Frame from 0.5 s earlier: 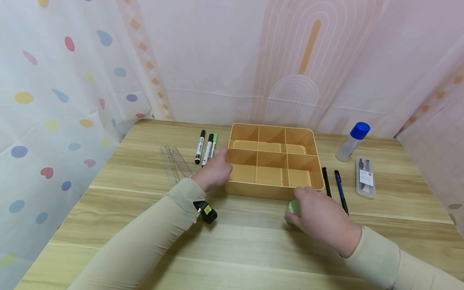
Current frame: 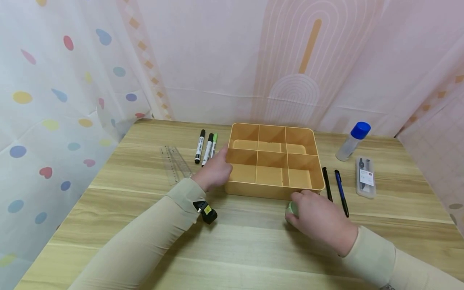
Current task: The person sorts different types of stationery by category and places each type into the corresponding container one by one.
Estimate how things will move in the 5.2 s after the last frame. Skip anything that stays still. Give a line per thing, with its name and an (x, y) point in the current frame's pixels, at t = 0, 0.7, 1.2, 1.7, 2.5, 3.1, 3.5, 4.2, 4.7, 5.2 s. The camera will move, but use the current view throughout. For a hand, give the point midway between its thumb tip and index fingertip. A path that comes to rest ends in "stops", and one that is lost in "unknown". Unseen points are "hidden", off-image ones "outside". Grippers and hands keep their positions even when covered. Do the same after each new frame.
small light green bottle: (291, 211) (292, 208) (298, 190) (307, 171) (304, 169) (301, 172) (299, 175) stops
right hand: (279, 211) (278, 206) (283, 186) (290, 168) (288, 165) (287, 169) (286, 172) stops

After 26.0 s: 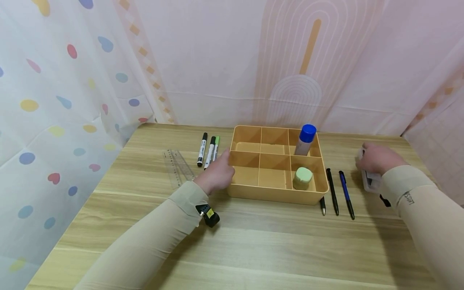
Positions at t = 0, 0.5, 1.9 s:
clear plastic compass case: (370, 174) (367, 165) (351, 143)
right hand: (350, 154) (348, 147) (331, 124)

